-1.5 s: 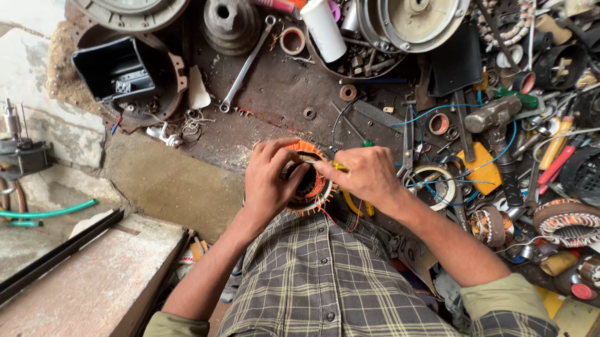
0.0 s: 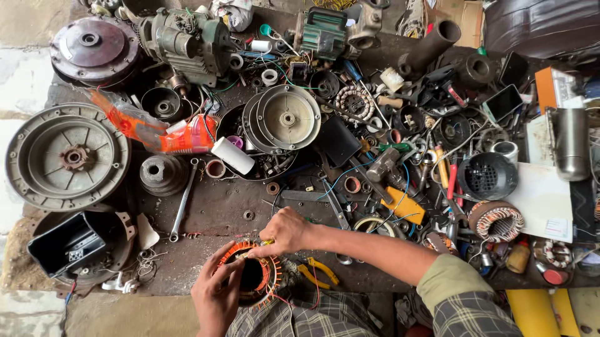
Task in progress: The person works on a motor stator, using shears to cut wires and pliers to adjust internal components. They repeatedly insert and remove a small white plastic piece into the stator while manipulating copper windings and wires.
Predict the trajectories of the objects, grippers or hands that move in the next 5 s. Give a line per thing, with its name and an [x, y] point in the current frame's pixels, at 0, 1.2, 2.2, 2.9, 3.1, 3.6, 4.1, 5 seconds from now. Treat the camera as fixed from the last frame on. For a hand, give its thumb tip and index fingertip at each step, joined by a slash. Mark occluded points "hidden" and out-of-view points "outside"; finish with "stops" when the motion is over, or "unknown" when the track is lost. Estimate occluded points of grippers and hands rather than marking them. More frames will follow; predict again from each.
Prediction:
orange finned motor housing with stator: [251, 274] [253, 273] [266, 270] [262, 270] [265, 268] [261, 260] [262, 267] [263, 243]
small yellow-handled screwdriver: [263, 244] [264, 237] [328, 249] [307, 244] [306, 234] stops
left hand: [241, 266]/[241, 260] [244, 266]/[242, 255] [254, 260]/[249, 256] [250, 260]/[248, 251] [250, 258]/[250, 249] [247, 250]/[247, 242] [248, 258]/[246, 248] [192, 256]/[187, 245]
right hand: [254, 259]/[285, 242] [257, 254]/[286, 238] [323, 251]/[323, 237] [307, 247]/[305, 232] [308, 154]/[302, 140] [212, 25]/[208, 20] [316, 153]/[309, 143] [263, 235]/[260, 209]

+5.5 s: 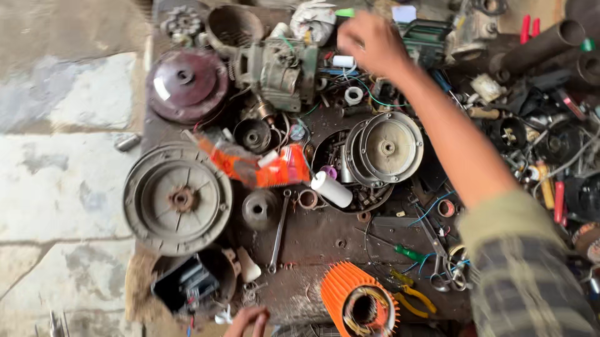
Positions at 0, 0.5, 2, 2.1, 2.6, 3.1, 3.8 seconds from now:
newspaper bundle wrapping a small stator: [313, 22] [361, 27] [252, 252] [254, 254] [273, 276] [277, 273] [299, 251]
left hand: [266, 307]/[266, 301] [254, 290]/[253, 282] [248, 288]/[263, 267] [240, 283]/[262, 275] [260, 288]/[265, 257] [243, 286]/[262, 273] [249, 274]/[269, 256]
right hand: [345, 42]/[348, 36] [351, 25]/outside [302, 300]/[292, 292] outside/[312, 326] [330, 317]/[338, 287] outside/[335, 313] [401, 266]/[396, 241]

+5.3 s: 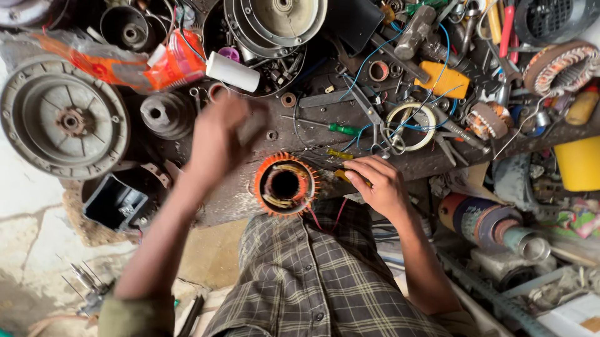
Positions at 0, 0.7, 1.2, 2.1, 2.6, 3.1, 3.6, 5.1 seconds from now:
orange finned motor housing with stator: [286, 184] [310, 171] [305, 175] stops
small yellow-handled screwdriver: [336, 154] [352, 152] [342, 144] [312, 162] [309, 165] [310, 164] [306, 160] hidden
left hand: [265, 126]/[252, 115] [302, 164]/[297, 160] [301, 167]/[295, 165] [303, 171]/[294, 165] [304, 170]/[296, 166] stops
right hand: [348, 174]/[349, 163] [348, 155]/[350, 146] [339, 148]/[330, 139] [321, 168]/[313, 156] [320, 171]/[312, 161] [321, 171]/[314, 160] [315, 163]/[313, 156] [316, 165]/[319, 152]

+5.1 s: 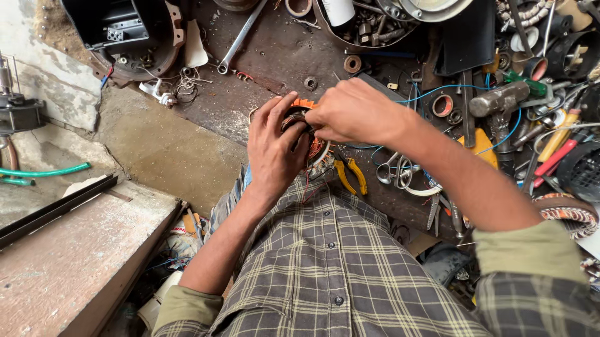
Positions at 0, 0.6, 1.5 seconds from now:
small yellow-handled screwdriver: hidden [339, 120] [321, 125]
left hand: [305, 136]/[302, 126] [305, 126]/[299, 119] [304, 123]/[302, 122]
right hand: [319, 136]/[330, 126] [320, 118]/[324, 102] [327, 138]/[326, 120]

